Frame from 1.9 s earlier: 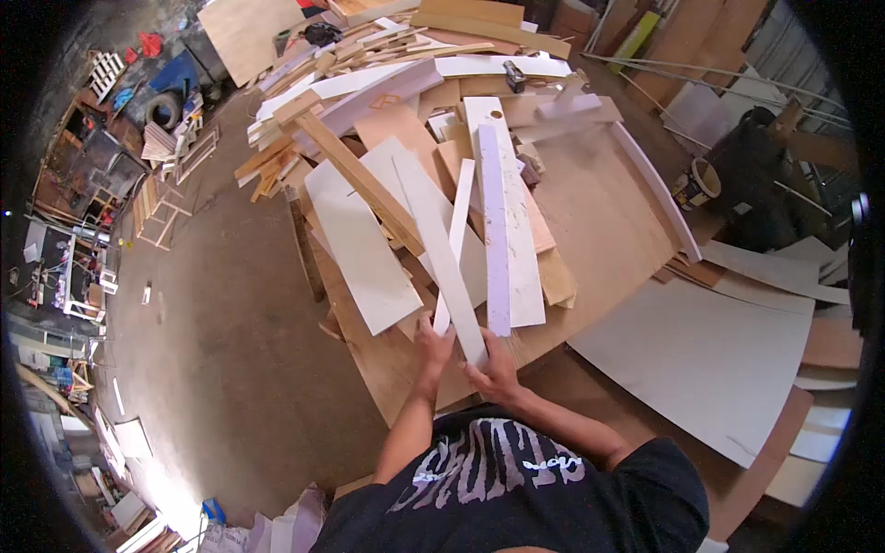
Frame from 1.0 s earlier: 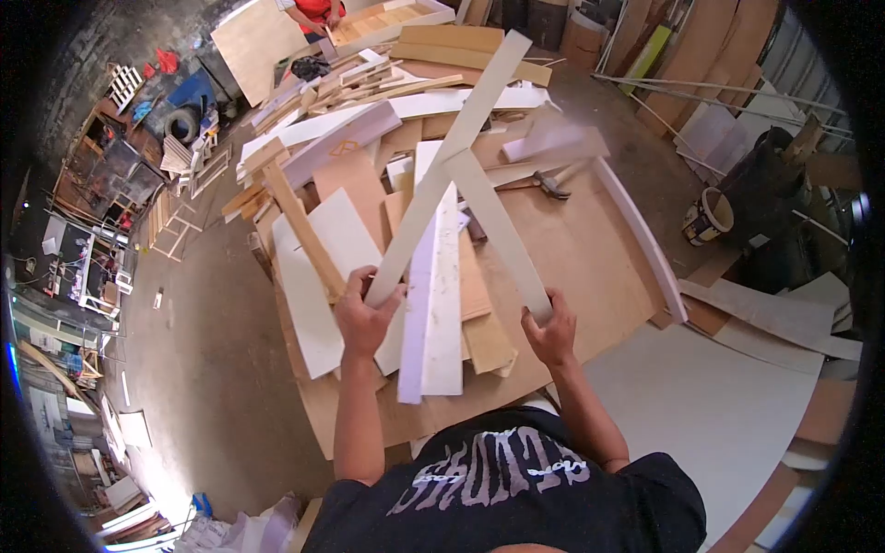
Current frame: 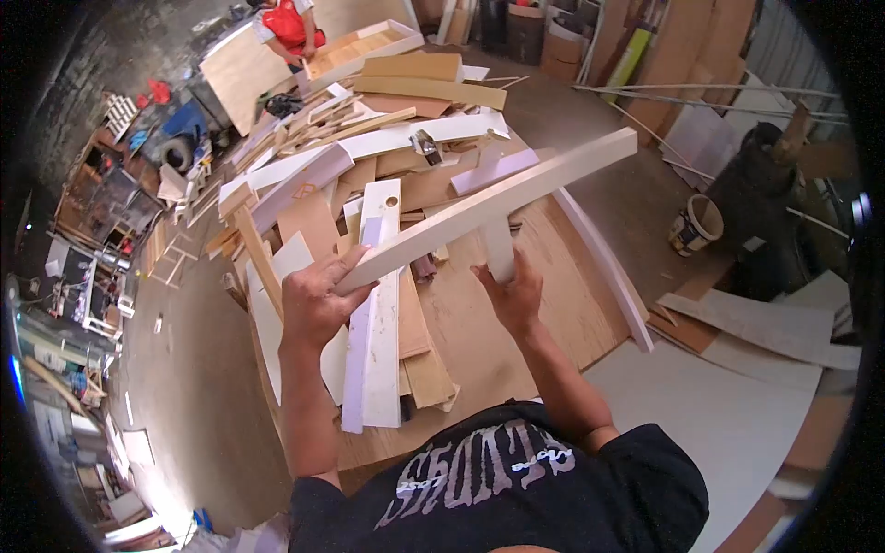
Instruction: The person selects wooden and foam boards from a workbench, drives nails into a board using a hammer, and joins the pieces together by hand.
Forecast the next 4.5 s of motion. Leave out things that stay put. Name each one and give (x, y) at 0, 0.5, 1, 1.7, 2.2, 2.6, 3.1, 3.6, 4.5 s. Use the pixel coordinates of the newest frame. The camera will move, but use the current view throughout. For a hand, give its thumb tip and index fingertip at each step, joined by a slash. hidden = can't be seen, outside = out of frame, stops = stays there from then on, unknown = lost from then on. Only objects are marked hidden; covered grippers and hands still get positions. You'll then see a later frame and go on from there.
long narrow white wooden strip: (491, 205) (527, 198) (524, 209) (502, 229) (528, 215) (533, 218) (510, 233) (497, 276) (455, 259)
shorter white wooden strip: (499, 249) (533, 225) (529, 273) (522, 297) (538, 277) (537, 275) (526, 290) (514, 319) (520, 311)
left hand: (373, 283)/(365, 246) (435, 288)/(428, 235) (411, 304)/(405, 255) (380, 313)/(370, 295) (539, 240)/(537, 202) (534, 233)/(550, 198) (511, 249)/(520, 214) (492, 306)/(510, 264) (451, 279)/(444, 247)
right hand: (472, 268)/(496, 240) (518, 233)/(524, 210) (513, 229)/(505, 228) (497, 251)/(492, 247) (518, 233)/(509, 223) (516, 240)/(506, 230) (505, 245)/(501, 237) (495, 286)/(493, 279) (457, 271)/(455, 276)

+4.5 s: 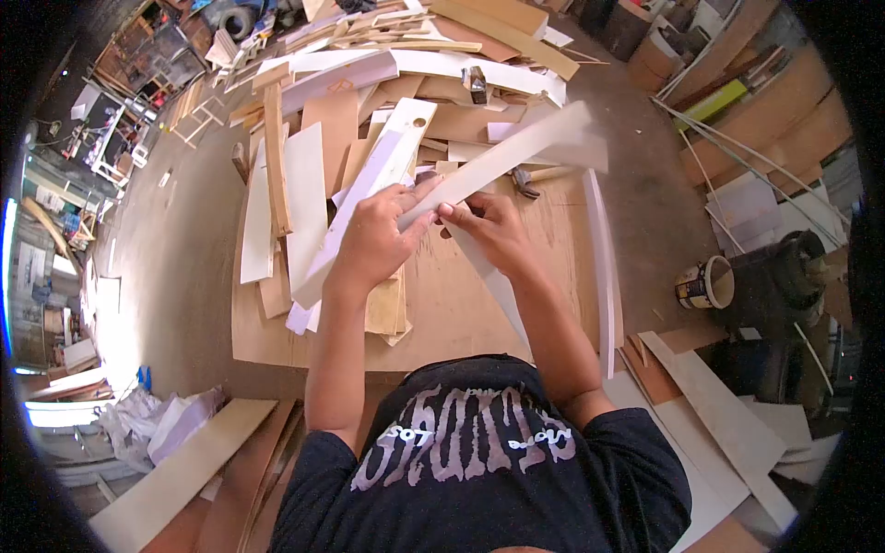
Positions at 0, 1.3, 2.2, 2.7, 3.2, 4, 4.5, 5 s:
long narrow white wooden strip: (445, 196) (476, 226) stops
shorter white wooden strip: (491, 276) (535, 276) (511, 258) (507, 270) stops
long lilac board: (604, 270) (604, 270) (604, 270) (609, 249) (599, 247) (554, 241) (546, 228) (546, 228)
short lilac board with yellow mark: (514, 131) (514, 131) (514, 131) (514, 131) (514, 131) (514, 131) (514, 131) (529, 141)
left hand: (431, 213)/(437, 179) (494, 295)/(483, 263) (539, 285)/(520, 280) (552, 299)/(522, 281) (565, 307)/(538, 287) (611, 300)/(593, 300) (599, 239)/(588, 237) (597, 194)/(585, 196)
right hand: (443, 209)/(441, 214) (536, 286)/(546, 267) (530, 279)/(535, 257) (614, 280)/(629, 256) (609, 283)/(617, 260) (603, 277)/(597, 262) (627, 188)/(621, 188) (574, 143)/(565, 120)

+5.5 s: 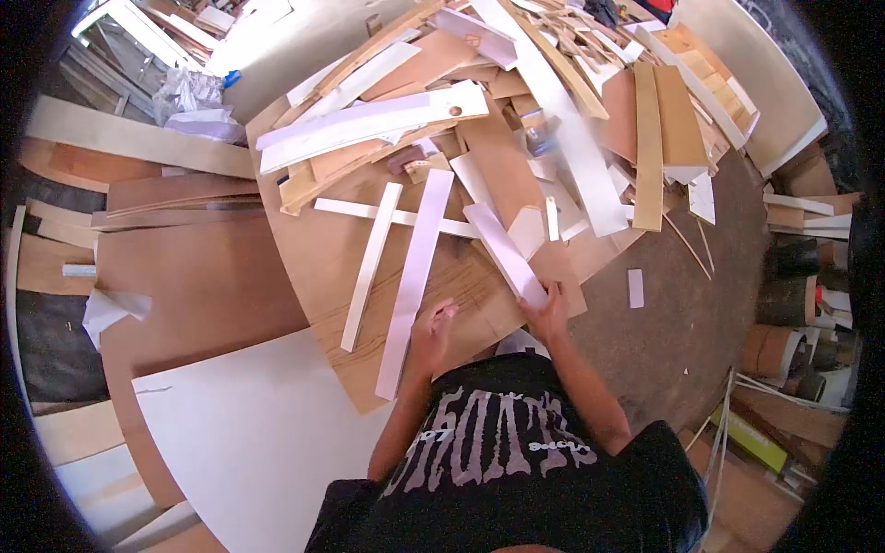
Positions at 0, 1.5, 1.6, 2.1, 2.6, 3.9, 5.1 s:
short lilac board with yellow mark: (506, 257) (514, 257) (517, 256) (438, 294) (397, 306) (448, 257) (428, 274)
pointed white wooden piece with end block: (530, 229) (561, 232) (561, 240) (481, 268) (440, 286) (478, 246) (489, 238)
claw hammer with wooden handle: (477, 247) hidden hidden hidden (479, 246) (515, 267) (518, 275)
left hand: (451, 310)/(452, 302) (527, 262)/(505, 250) (536, 263)/(514, 251) (480, 314)/(484, 317) (440, 336)/(437, 337) (463, 304)/(468, 317) (423, 293)/(460, 295)
right hand: (520, 300)/(540, 282) (578, 249)/(594, 223) (574, 239)/(584, 222) (537, 251)/(527, 244) (482, 258)/(485, 250) (506, 300)/(514, 295) (521, 293)/(530, 285)

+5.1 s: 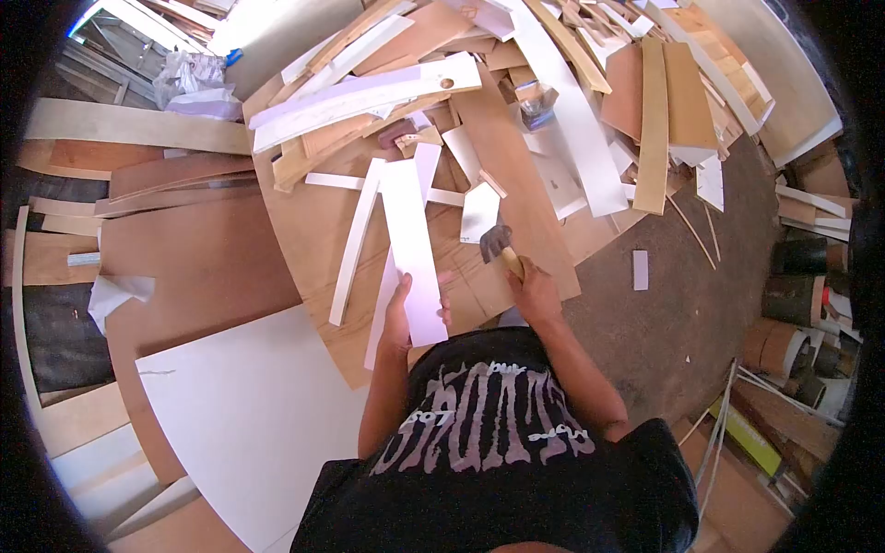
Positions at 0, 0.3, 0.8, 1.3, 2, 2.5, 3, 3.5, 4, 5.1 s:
shorter white wooden strip: (355, 241) (355, 241) (355, 241) (360, 244) (252, 285) (285, 276) (304, 296) (280, 315) (278, 323) (274, 320)
short lilac board with yellow mark: (412, 252) (403, 279) (365, 336) (306, 345) (174, 263) (226, 286) (240, 275) (248, 271) (236, 295) (251, 258)
claw hammer with wooden handle: (506, 254) (536, 226) (535, 225) (543, 229) stops
left hand: (401, 273)/(444, 273) (391, 293)/(423, 299) (353, 353)/(386, 343) (296, 361)/(321, 362) (162, 346)/(176, 323) (196, 358)/(181, 323) (206, 344)/(188, 308) (211, 341)/(195, 305) (212, 349)/(193, 319) (229, 339)/(222, 324)
right hand: (509, 273)/(520, 264) (537, 253)/(544, 231) (538, 249)/(551, 228) (347, 309)/(330, 295) (212, 335)/(201, 306) (234, 315)/(232, 294) (239, 306)/(244, 285) (275, 331)/(274, 319) (232, 336)/(206, 309) (262, 326)/(255, 296)

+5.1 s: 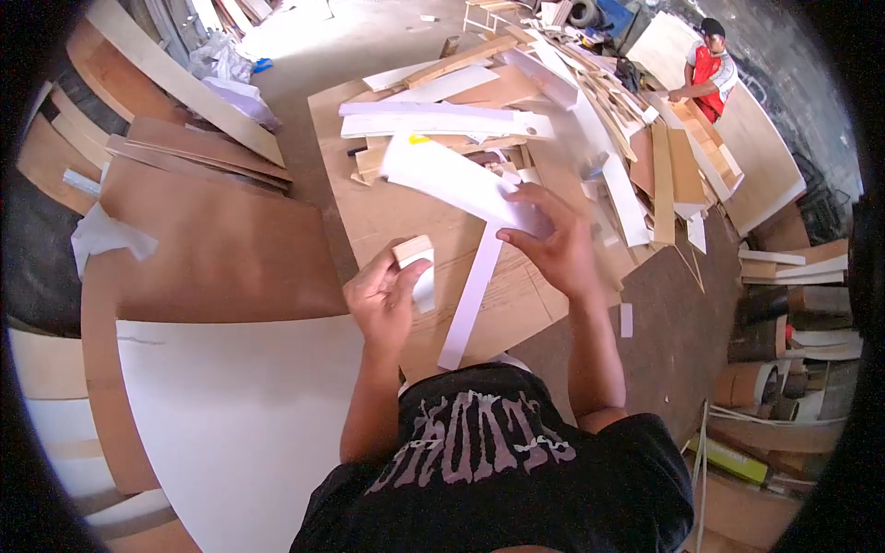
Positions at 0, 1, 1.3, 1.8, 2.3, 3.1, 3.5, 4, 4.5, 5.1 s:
shorter white wooden strip: (419, 272) (441, 245) stops
short lilac board with yellow mark: (466, 184) (513, 272) (519, 266) (520, 267) (520, 267) (520, 267) (520, 267) (520, 267) (512, 264) (501, 261)
left hand: (419, 258)/(411, 240) (479, 297)/(487, 285) (481, 308)/(487, 286) (581, 236)/(589, 226) (590, 171)/(591, 159) (586, 240)/(580, 229) (555, 301)/(548, 290) (559, 307)/(554, 306) (517, 314)/(519, 317) (473, 309)/(472, 310)
right hand: (502, 236)/(514, 202) (520, 285)/(527, 262) (546, 293)/(553, 272) (621, 232)/(622, 224) (596, 162)/(597, 165) (609, 157)/(611, 158) (565, 301)/(564, 302) (563, 303)/(562, 302) (538, 297)/(541, 266) (515, 293)/(528, 263)

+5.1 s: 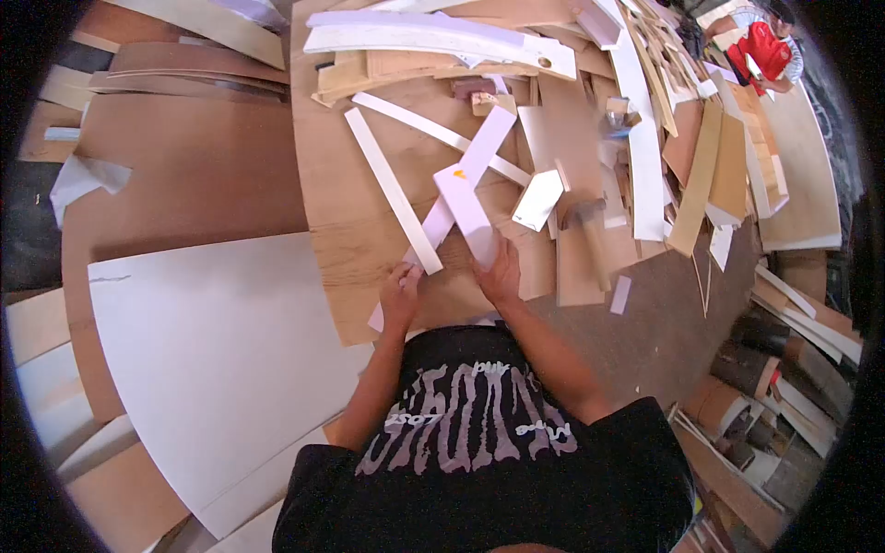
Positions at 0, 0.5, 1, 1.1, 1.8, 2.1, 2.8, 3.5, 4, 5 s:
short lilac board with yellow mark: (469, 217) (497, 253) (486, 255) stops
claw hammer with wooden handle: (590, 236) (590, 236) (590, 236) (590, 236) (590, 236) (591, 232) (586, 256) (556, 282) (541, 275) (514, 274)
left hand: (417, 272)/(417, 271) (430, 273)/(429, 270) (429, 286)/(430, 284) (426, 281)/(427, 277) (458, 318)/(456, 313) (495, 321)/(491, 316) (488, 297)/(482, 292) (485, 260)/(484, 252) (481, 259)/(481, 252) (479, 261)/(477, 254)
right hand: (475, 260)/(498, 229) (487, 290)/(518, 269) (490, 284)/(512, 265) (489, 285)/(507, 266) (504, 283)/(506, 266) (583, 265)/(597, 246) (585, 268)/(592, 261) (547, 292)/(550, 279) (533, 285)/(535, 270) (508, 286)/(512, 274)

